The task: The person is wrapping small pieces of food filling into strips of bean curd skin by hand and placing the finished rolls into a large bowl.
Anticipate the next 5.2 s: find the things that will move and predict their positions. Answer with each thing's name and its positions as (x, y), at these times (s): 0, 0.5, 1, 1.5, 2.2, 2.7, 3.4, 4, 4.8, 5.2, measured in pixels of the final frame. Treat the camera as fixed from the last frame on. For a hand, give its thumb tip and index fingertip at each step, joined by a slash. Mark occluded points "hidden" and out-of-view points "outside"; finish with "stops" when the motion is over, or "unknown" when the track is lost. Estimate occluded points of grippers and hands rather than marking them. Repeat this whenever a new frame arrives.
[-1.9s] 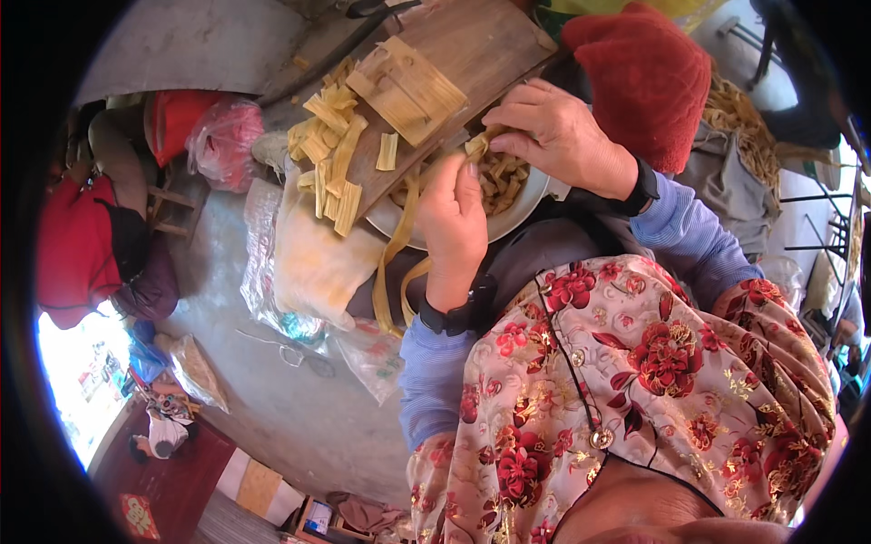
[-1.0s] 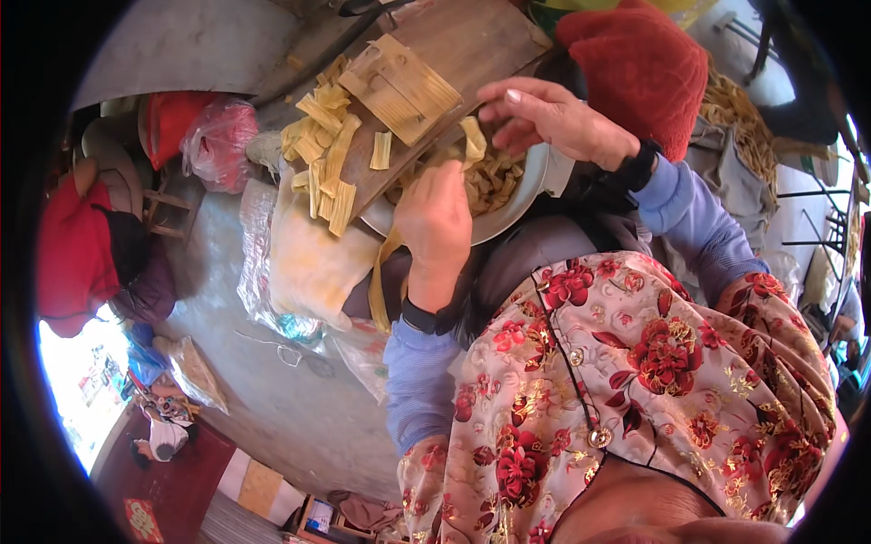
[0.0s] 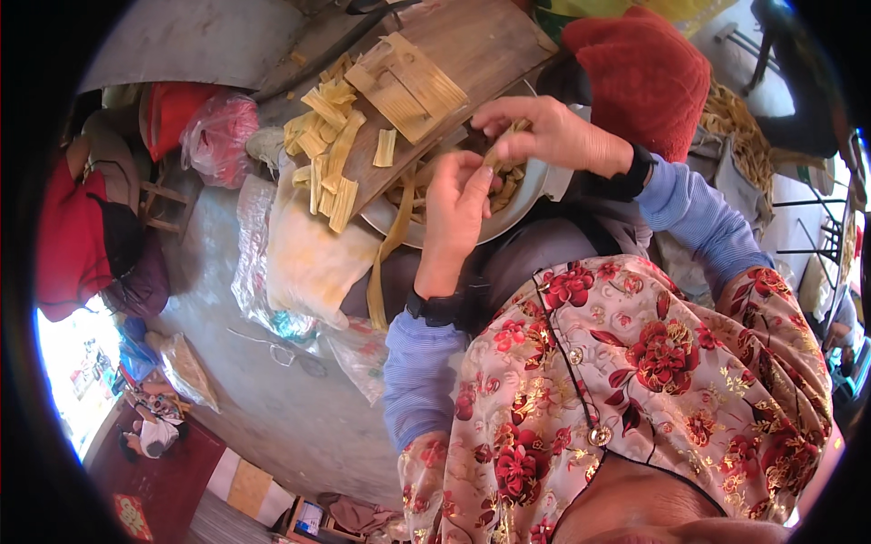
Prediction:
long bean curd skin strip: (493, 154) (480, 154) (476, 150) (476, 161) (415, 101) (390, 141) (492, 359) (449, 168) (473, 112) (483, 130)
left hand: (489, 169)/(490, 169) (476, 172)/(470, 160) (462, 161)/(462, 161) (453, 171)/(455, 172) (397, 110)/(402, 107) (395, 147)/(400, 142) outside (453, 188)/(449, 174) (462, 119)/(485, 127) (496, 153)/(498, 138)
right hand: (502, 144)/(483, 130) (492, 134)/(479, 142) (502, 137)/(495, 143) (525, 149)/(529, 145) (443, 71)/(436, 66) (479, 133)/(467, 134) (495, 156)/(493, 160) (498, 138)/(493, 135) (458, 108)/(450, 126) (491, 121)/(482, 111)

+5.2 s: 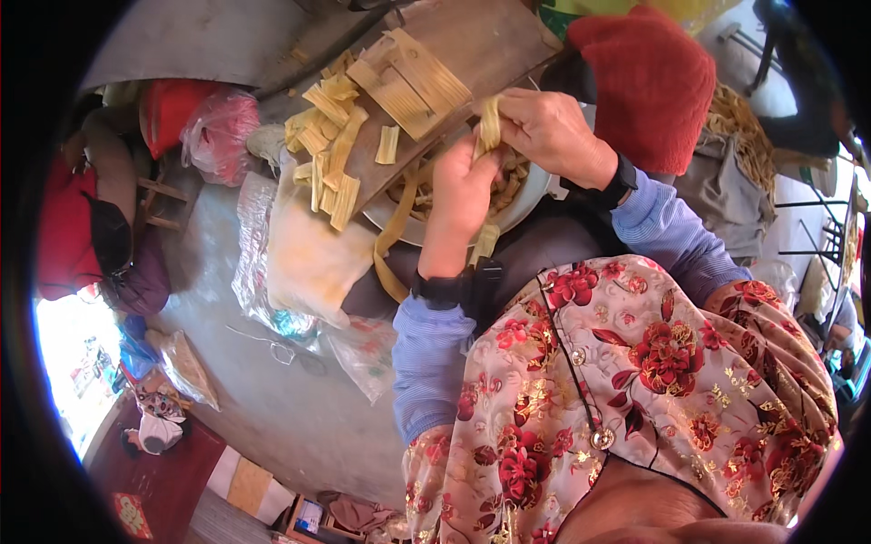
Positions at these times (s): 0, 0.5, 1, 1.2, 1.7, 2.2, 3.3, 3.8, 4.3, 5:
long bean curd skin strip: (487, 128) (494, 124) (472, 156) (459, 155) (435, 114) (414, 125) (472, 131) (480, 134) (474, 154) (478, 169)
left hand: (500, 151)/(502, 136) (494, 137)/(483, 120) (470, 186)/(470, 188) (469, 169)/(464, 164) (413, 124)/(419, 119) (398, 126)/(396, 129) (481, 155)/(480, 140) (488, 146)/(481, 121) (462, 186)/(463, 180) (463, 180)/(465, 191)
right hand: (495, 119)/(486, 108) (491, 144)/(479, 142) (508, 134)/(498, 74) (497, 151)/(471, 123) (463, 104)/(462, 112) (464, 106)/(455, 95) (478, 128)/(484, 126) (481, 148)/(466, 144) (497, 106)/(492, 94) (503, 168)/(496, 147)

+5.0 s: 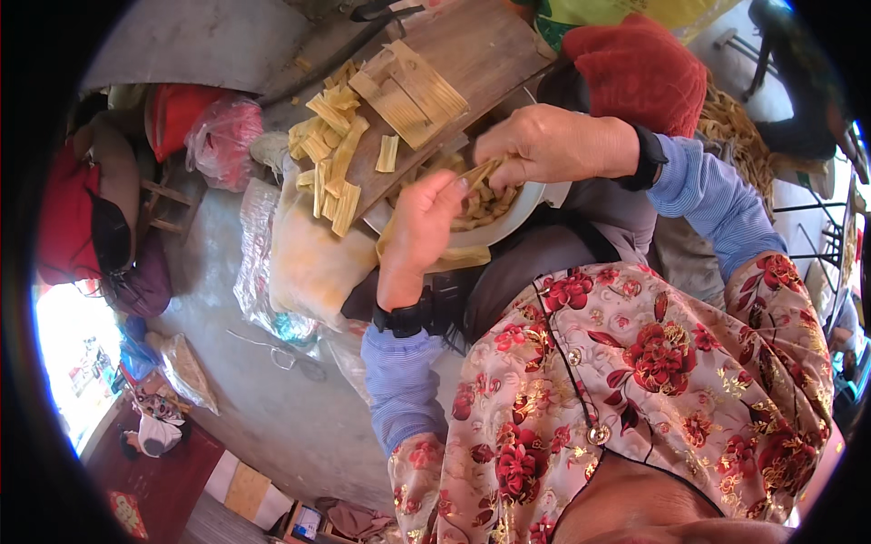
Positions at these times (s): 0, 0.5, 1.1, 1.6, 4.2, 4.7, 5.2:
long bean curd skin strip: (476, 175) (421, 114) (445, 145) (470, 156) (485, 179) (419, 112) (435, 142)
left hand: (462, 186)/(464, 197) (399, 124)/(404, 120) (438, 145)/(442, 150) (442, 143)/(465, 143) (472, 183)/(471, 194) (392, 121)/(397, 118) (434, 151)/(440, 154)
right hand: (500, 175)/(494, 155) (446, 90)/(438, 93) (450, 129)/(441, 120) (445, 157)/(438, 174) (509, 176)/(496, 163) (446, 89)/(442, 84) (456, 136)/(436, 120)

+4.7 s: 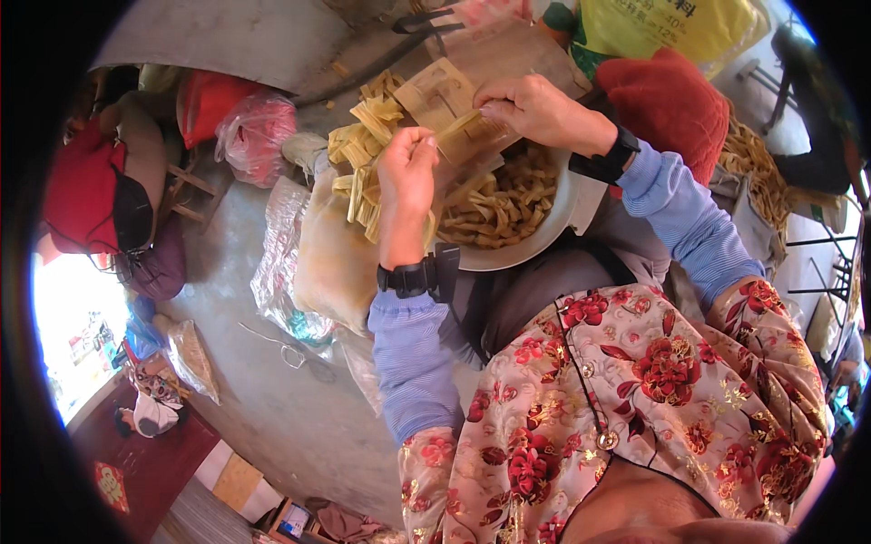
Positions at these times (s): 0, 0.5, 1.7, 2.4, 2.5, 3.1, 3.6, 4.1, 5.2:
long bean curd skin strip: (457, 131) (472, 161) (511, 176) (511, 161) (508, 174) (499, 180) (483, 165) (446, 122) (524, 188)
left hand: (431, 137)/(435, 134) (469, 170)/(474, 173) (499, 191)/(502, 168) (507, 180)/(520, 188) (505, 197)/(518, 205) (479, 197)/(474, 207) (468, 173)/(474, 179) (425, 127)/(423, 132) (524, 208)/(532, 192)
right hand: (485, 112)/(480, 106) (493, 157)/(475, 140) (504, 174)/(497, 189) (514, 149)/(508, 147) (515, 147)/(508, 147) (530, 180)/(528, 168) (514, 154)/(519, 162) (480, 109)/(476, 103) (520, 192)/(514, 197)

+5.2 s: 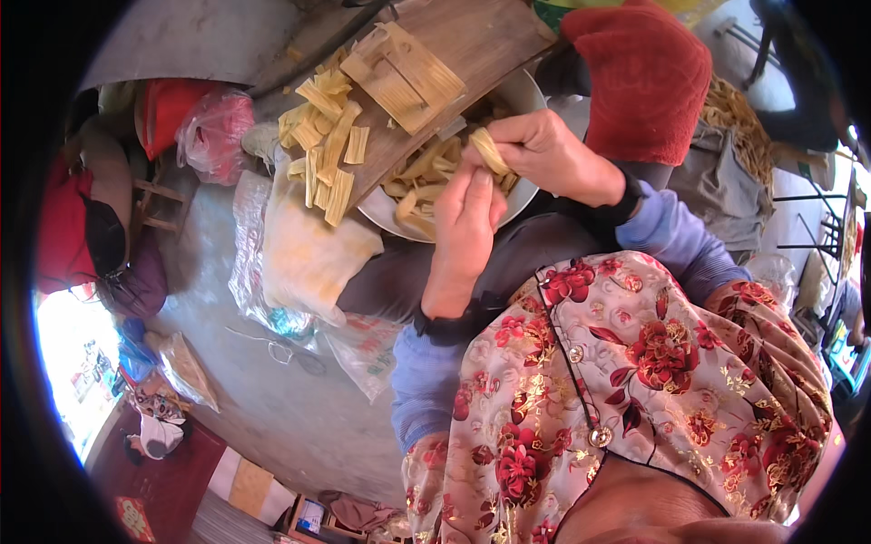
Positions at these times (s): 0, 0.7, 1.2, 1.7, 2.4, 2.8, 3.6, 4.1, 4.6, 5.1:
long bean curd skin strip: (487, 151) (483, 145) (467, 124) (465, 155) (484, 158) (472, 151) (404, 106) (446, 138) (456, 119) (476, 137)
left hand: (490, 173)/(498, 154) (473, 161)/(470, 138) (464, 126)/(465, 126) (457, 174)/(452, 169) (476, 171)/(461, 182) (465, 162)/(459, 170) (384, 120)/(384, 123) (410, 144)/(426, 141) (471, 134)/(478, 129) (466, 153)/(463, 129)
right hand: (483, 156)/(477, 161) (475, 152)/(474, 164) (480, 133)/(473, 128) (487, 136)/(480, 112) (498, 164)/(506, 150) (490, 134)/(479, 135) (458, 89)/(447, 82) (451, 102)/(456, 102) (464, 115)/(478, 117) (471, 136)/(453, 151)

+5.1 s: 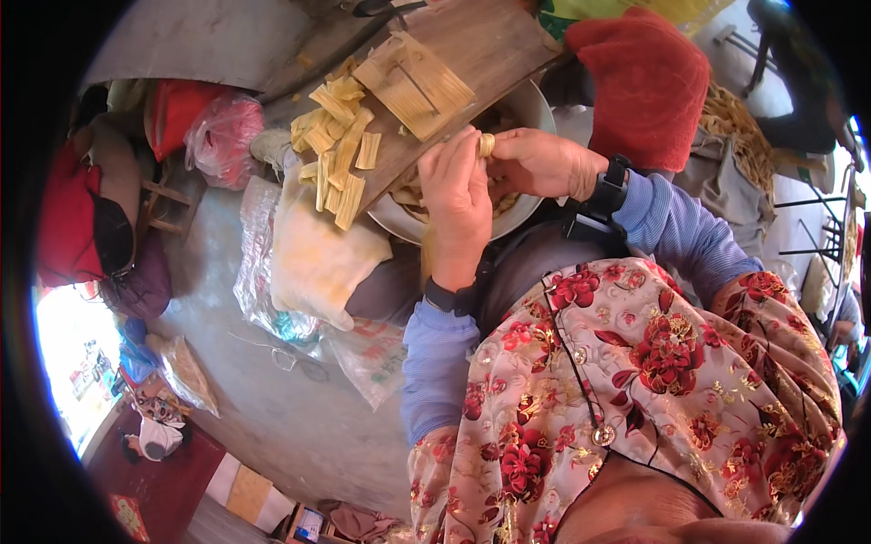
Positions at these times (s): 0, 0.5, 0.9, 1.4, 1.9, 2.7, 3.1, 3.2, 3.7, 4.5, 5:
long bean curd skin strip: (486, 144) (477, 133) (475, 154) (474, 139) (491, 152) (477, 181) (495, 187) (499, 186) (464, 133) (404, 120) (480, 139)
left hand: (476, 159)/(474, 135) (480, 154)/(489, 161) (461, 186)/(461, 175) (475, 172)/(464, 156) (485, 172)/(481, 161) (458, 185)/(467, 187) (471, 183)/(473, 184) (472, 182)/(475, 183) (441, 147)/(444, 143) (391, 122)/(392, 120) (469, 154)/(485, 156)
right hand: (481, 143)/(464, 157) (490, 127)/(484, 121) (493, 133)/(484, 105) (498, 152)/(492, 136) (510, 159)/(500, 141) (511, 176)/(487, 162) (526, 188)/(510, 172) (528, 183)/(511, 171) (493, 112)/(478, 114) (478, 80)/(472, 74) (469, 111)/(460, 104)

